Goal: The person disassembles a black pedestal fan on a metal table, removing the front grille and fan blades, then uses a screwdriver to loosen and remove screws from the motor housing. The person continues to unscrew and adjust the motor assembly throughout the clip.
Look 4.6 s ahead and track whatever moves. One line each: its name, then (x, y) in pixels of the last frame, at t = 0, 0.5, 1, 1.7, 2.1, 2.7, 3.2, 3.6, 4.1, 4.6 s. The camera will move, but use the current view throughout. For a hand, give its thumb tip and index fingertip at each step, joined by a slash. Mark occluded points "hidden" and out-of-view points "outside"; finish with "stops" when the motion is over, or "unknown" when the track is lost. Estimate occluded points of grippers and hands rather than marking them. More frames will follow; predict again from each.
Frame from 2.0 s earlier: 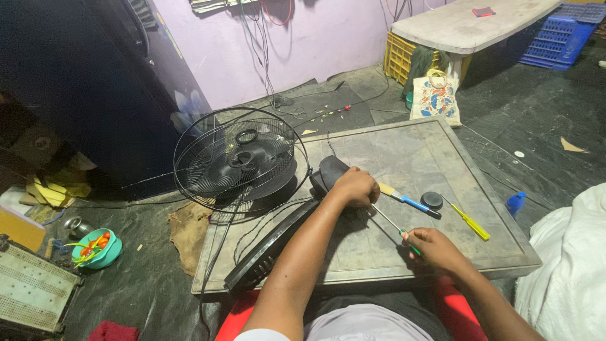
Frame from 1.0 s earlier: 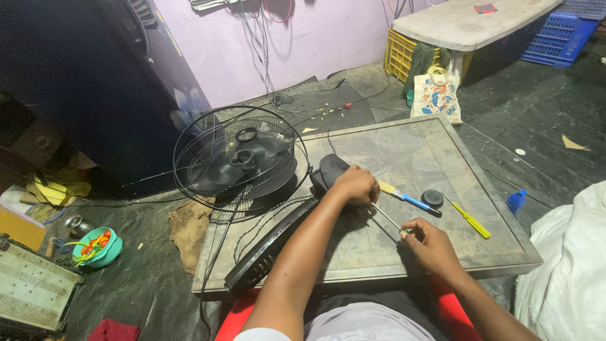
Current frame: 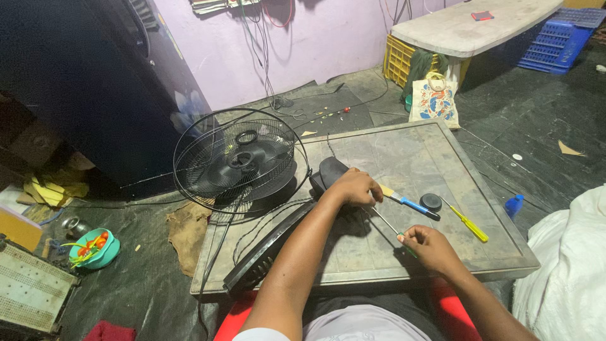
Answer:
left hand: (371, 206)/(378, 201) (378, 182)/(381, 187) (378, 191)/(382, 185) (390, 228)/(392, 226) (389, 224)/(392, 218) (398, 219)/(393, 226) (392, 225)/(392, 217) (395, 224)/(393, 220) (390, 225)/(390, 220) (384, 223)/(388, 224)
right hand: (400, 239)/(406, 244) (399, 238)/(403, 237) (400, 238)/(409, 227) (397, 236)/(397, 231) (407, 239)/(407, 240) (402, 246)/(412, 234) (415, 249)/(408, 243) (401, 256)/(406, 243) (407, 257)/(411, 247) (407, 253)/(402, 251)

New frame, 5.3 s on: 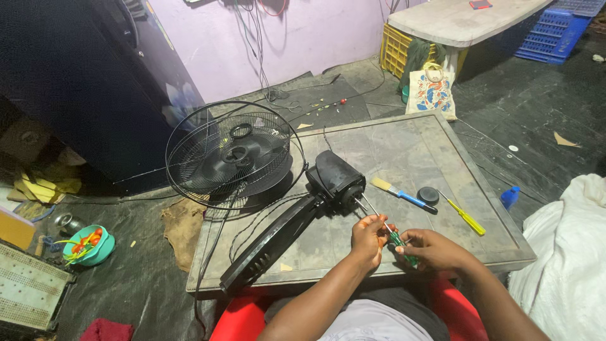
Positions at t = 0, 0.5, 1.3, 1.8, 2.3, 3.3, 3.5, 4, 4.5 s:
right hand: (397, 251)/(397, 251) (400, 251)/(407, 244) (397, 251)/(398, 245) (407, 254)/(403, 239) (399, 249)/(403, 241) (396, 243)/(403, 231) (393, 246)/(400, 229) (397, 232)/(392, 230) (395, 238)/(400, 233)

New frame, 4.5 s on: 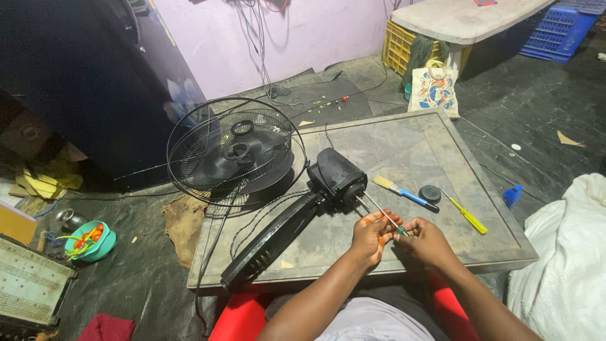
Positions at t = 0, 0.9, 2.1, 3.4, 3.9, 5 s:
left hand: (384, 218)/(389, 213) (386, 217)/(388, 216) (389, 218)/(392, 216) (388, 218)/(392, 213) (386, 215)/(390, 213) (360, 197)/(369, 204)
right hand: (395, 237)/(400, 232) (399, 229)/(399, 242) (400, 228)/(403, 245) (404, 221)/(405, 236) (399, 232)/(409, 232) (403, 224)/(413, 220)

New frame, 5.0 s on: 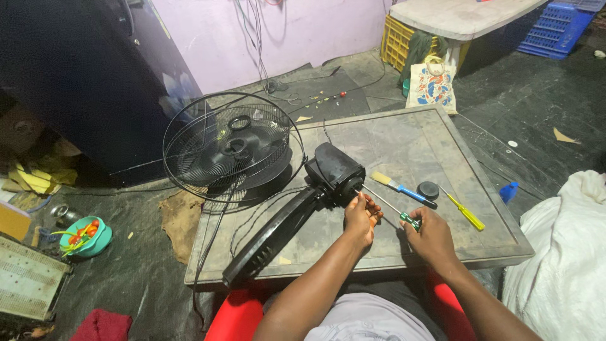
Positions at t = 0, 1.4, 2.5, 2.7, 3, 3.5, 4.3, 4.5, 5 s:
right hand: (402, 221)/(413, 218) (395, 228)/(407, 225) (395, 228)/(408, 224) (397, 225)/(408, 228) (393, 229)/(409, 223) (394, 224)/(404, 234) (395, 227)/(407, 224) stops

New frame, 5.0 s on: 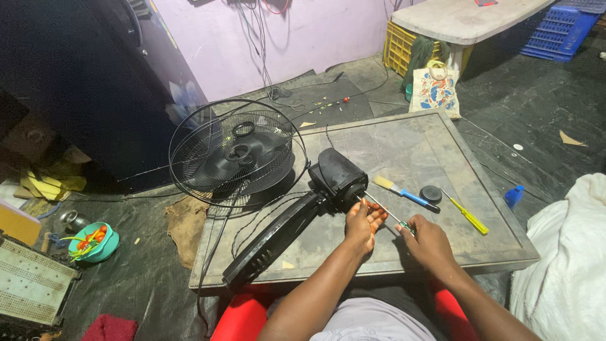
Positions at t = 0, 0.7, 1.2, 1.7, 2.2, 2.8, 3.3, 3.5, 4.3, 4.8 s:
right hand: (399, 227)/(411, 228) (398, 223)/(403, 233) (400, 222)/(403, 229) (399, 227)/(403, 228) (400, 224)/(406, 225) (397, 228)/(408, 223) (392, 228)/(394, 237) (394, 229)/(396, 221) (393, 227)/(399, 214) (394, 223)/(392, 229)

